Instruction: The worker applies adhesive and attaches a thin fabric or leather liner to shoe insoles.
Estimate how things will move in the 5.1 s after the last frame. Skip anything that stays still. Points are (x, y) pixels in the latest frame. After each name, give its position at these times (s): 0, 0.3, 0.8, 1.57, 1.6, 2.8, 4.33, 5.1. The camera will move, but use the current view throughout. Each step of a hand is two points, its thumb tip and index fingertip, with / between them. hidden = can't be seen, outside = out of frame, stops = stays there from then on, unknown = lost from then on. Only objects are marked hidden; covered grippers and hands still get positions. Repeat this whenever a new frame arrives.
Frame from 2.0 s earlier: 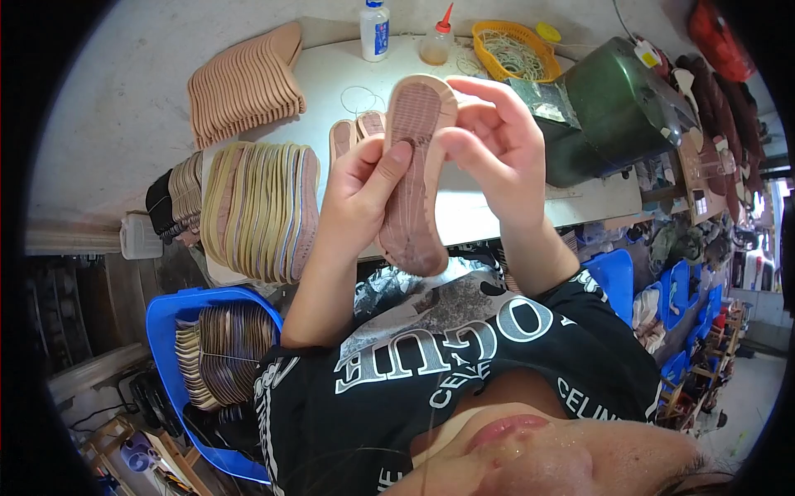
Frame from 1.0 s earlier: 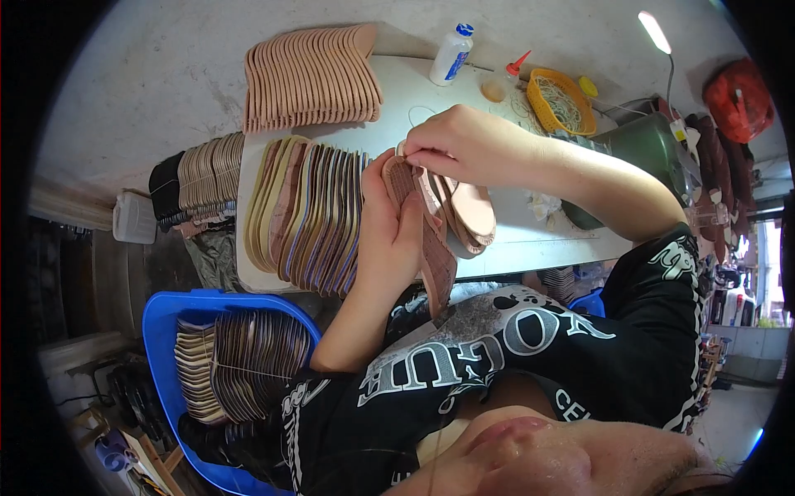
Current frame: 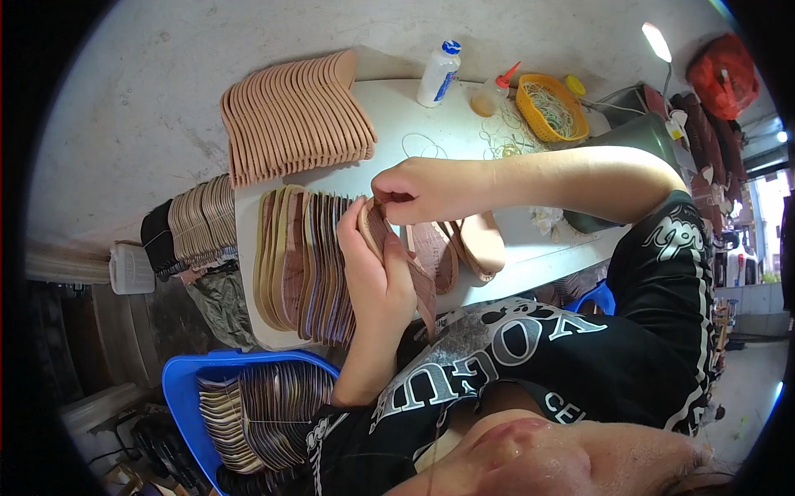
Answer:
pink insole with beige edge wrap: (410, 267) (396, 275) (392, 260) (454, 288) (458, 289) (429, 267) (528, 274) (564, 285)
white glue bottle with blue cap: (439, 74) (439, 74) (434, 72) (459, 161) (463, 165) (436, 90) (444, 75) (444, 75)
left hand: (392, 237)/(367, 203) (375, 246)/(352, 215) (375, 232)/(336, 198) (436, 252)/(398, 203) (438, 254)/(401, 205) (386, 236)/(372, 205) (538, 258)/(512, 200) (590, 289)/(580, 229)
right hand: (389, 210)/(400, 211) (396, 158)/(418, 166) (425, 81)/(449, 57) (495, 158)/(437, 140) (498, 159)/(440, 145) (437, 100)/(437, 74) (531, 305)/(516, 281) (557, 304)/(554, 280)

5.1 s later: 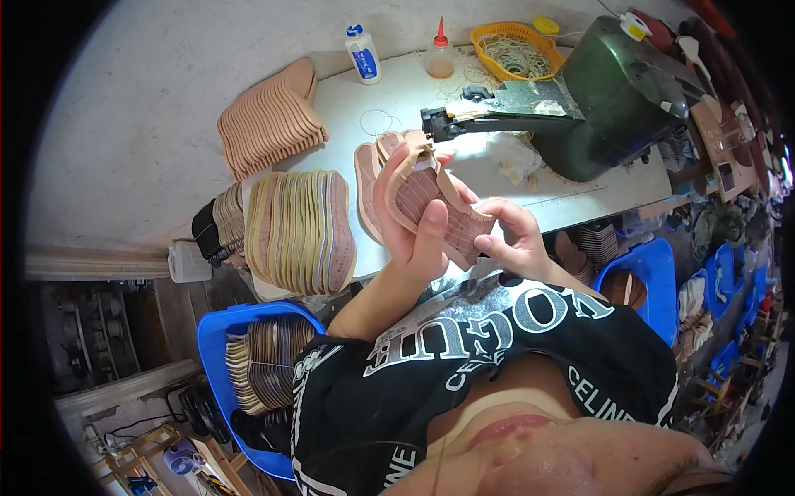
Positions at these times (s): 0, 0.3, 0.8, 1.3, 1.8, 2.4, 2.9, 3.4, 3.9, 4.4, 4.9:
pink insole with beige edge wrap: (447, 217) (441, 212) (417, 211) (446, 179) (437, 181) (375, 129) (377, 144) (332, 117) (319, 127) (328, 126) (334, 130)
left hand: (441, 212)/(396, 146) (401, 162)/(415, 138) (386, 146)/(408, 137) (371, 162)/(425, 134) (463, 233)/(435, 156) (425, 158)/(369, 135) (341, 132)/(405, 104) (345, 107)/(380, 88) (343, 118)/(363, 92) (365, 122)/(374, 100) (363, 130)/(384, 110)
right hand: (475, 247)/(473, 221) (482, 240)/(465, 220) (455, 230)/(438, 215) (510, 167)/(494, 171) (525, 117)/(510, 100) (430, 135)/(424, 167) (420, 151)/(421, 175) (447, 206)/(445, 184) (435, 193)/(446, 179) (433, 186)/(444, 174) (436, 209)/(440, 190)

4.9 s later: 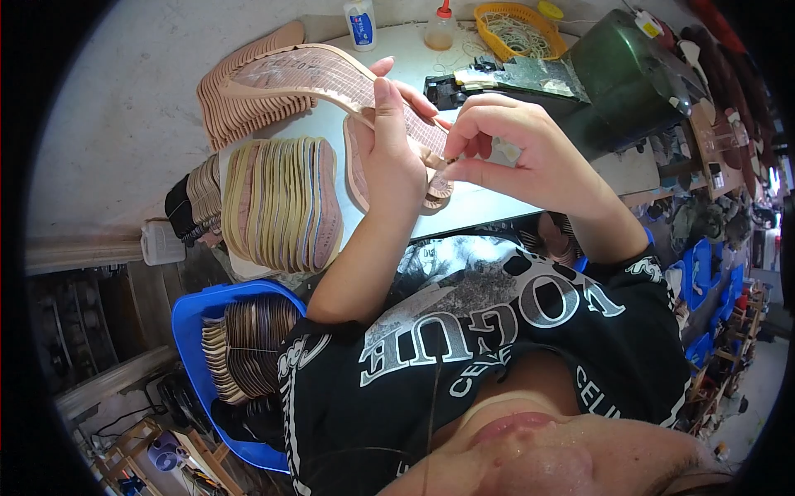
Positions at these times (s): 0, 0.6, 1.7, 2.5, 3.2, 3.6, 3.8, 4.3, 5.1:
pink insole with beige edge wrap: (342, 81) (324, 144) (455, 194) (460, 200) (464, 201) (463, 200) (465, 200) (466, 200) (470, 206)
left hand: (376, 82)/(396, 66) (380, 124)/(366, 93) (440, 144)/(437, 115) (442, 144)/(439, 125) (450, 145)/(444, 125) (448, 142)/(446, 124) (449, 143)/(450, 126) (451, 144)/(455, 132) (442, 136)/(455, 126)
right hand: (455, 174)/(459, 154) (430, 134)/(406, 135) (436, 107)/(440, 114) (448, 115)/(448, 109) (451, 118)/(447, 112) (443, 106)/(444, 111) (445, 108)/(439, 116) (446, 111)/(443, 119) (460, 126)/(466, 120)

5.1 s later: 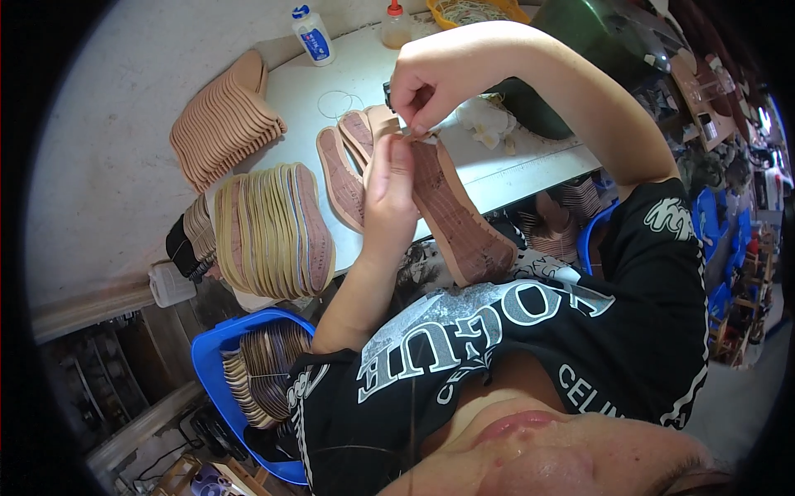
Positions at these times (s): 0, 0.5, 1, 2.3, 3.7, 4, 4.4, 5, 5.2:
pink insole with beige edge wrap: (450, 211) (438, 217) (436, 219) (451, 212) (458, 215) (459, 218) (461, 225) (457, 223) (452, 222)
left hand: (407, 146)/(421, 131) (386, 135)/(406, 125) (381, 136)/(398, 130) (414, 128)/(425, 140) (427, 130)/(441, 140) (424, 132)/(438, 144) (429, 137)/(443, 147) (430, 140)/(439, 145) (427, 140)/(434, 141)
right hand: (424, 131)/(430, 123) (409, 143)/(417, 136) (399, 130)/(416, 133) (444, 130)/(457, 138) (447, 119)/(445, 139) (439, 125)/(438, 144) (451, 144)/(459, 147) (453, 144)/(455, 154) (449, 152)/(458, 157)

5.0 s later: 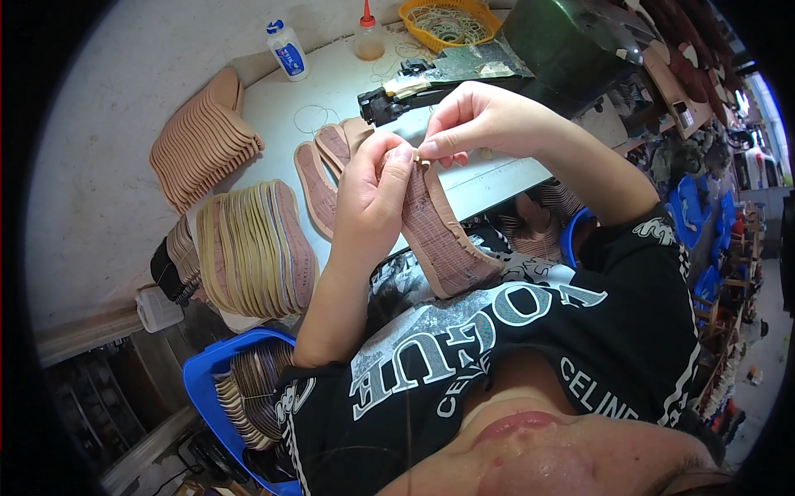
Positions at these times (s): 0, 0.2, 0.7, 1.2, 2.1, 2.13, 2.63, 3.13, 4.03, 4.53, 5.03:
pink insole with beige edge wrap: (435, 233) (430, 232) (434, 232) (432, 230) (431, 232) (433, 232) (453, 208) (396, 175) (359, 220) (349, 173) (302, 170)
left hand: (404, 152)/(414, 156) (401, 151)/(408, 152) (409, 155)/(413, 152) (410, 155)/(409, 153) (400, 136)/(400, 129) (399, 134)/(400, 128) (426, 100)/(427, 103) (368, 93)/(368, 91) (318, 114)/(348, 116) (233, 153)/(336, 114) (384, 269)/(351, 130)
right hand: (427, 154)/(430, 164) (423, 163)/(433, 167) (428, 164)/(430, 171) (435, 166)/(424, 172) (423, 157)/(425, 159) (424, 155)/(424, 157) (475, 145)/(465, 158) (425, 242)/(417, 241) (389, 296)/(368, 218) (401, 184)/(388, 183) (392, 202)/(365, 188)

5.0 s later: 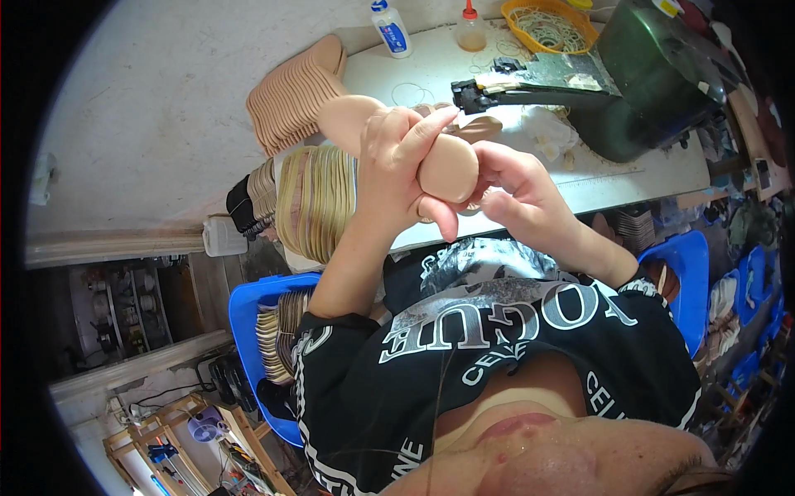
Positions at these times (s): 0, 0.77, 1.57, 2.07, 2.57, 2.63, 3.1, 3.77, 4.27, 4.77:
pink insole with beige edge wrap: (397, 143) (371, 109) (384, 115) (365, 115) (363, 111) (364, 111) (366, 105) (345, 128) (327, 163) (333, 163)
left hand: (452, 247)/(448, 117) (373, 118)/(404, 110) (387, 126)/(419, 110) (376, 135)/(409, 116) (379, 142)/(413, 119) (379, 142)/(415, 120) (397, 135)/(407, 117) (378, 154)/(402, 124) (353, 173)/(376, 120) (363, 170)/(380, 125)
right hand: (473, 189)/(452, 171) (436, 198)/(435, 170) (437, 189)/(438, 189) (435, 195)/(432, 188) (437, 198)/(443, 174) (443, 189)/(444, 173) (433, 191)/(429, 192) (430, 196)/(432, 173) (443, 188)/(429, 191) (435, 194)/(435, 200)

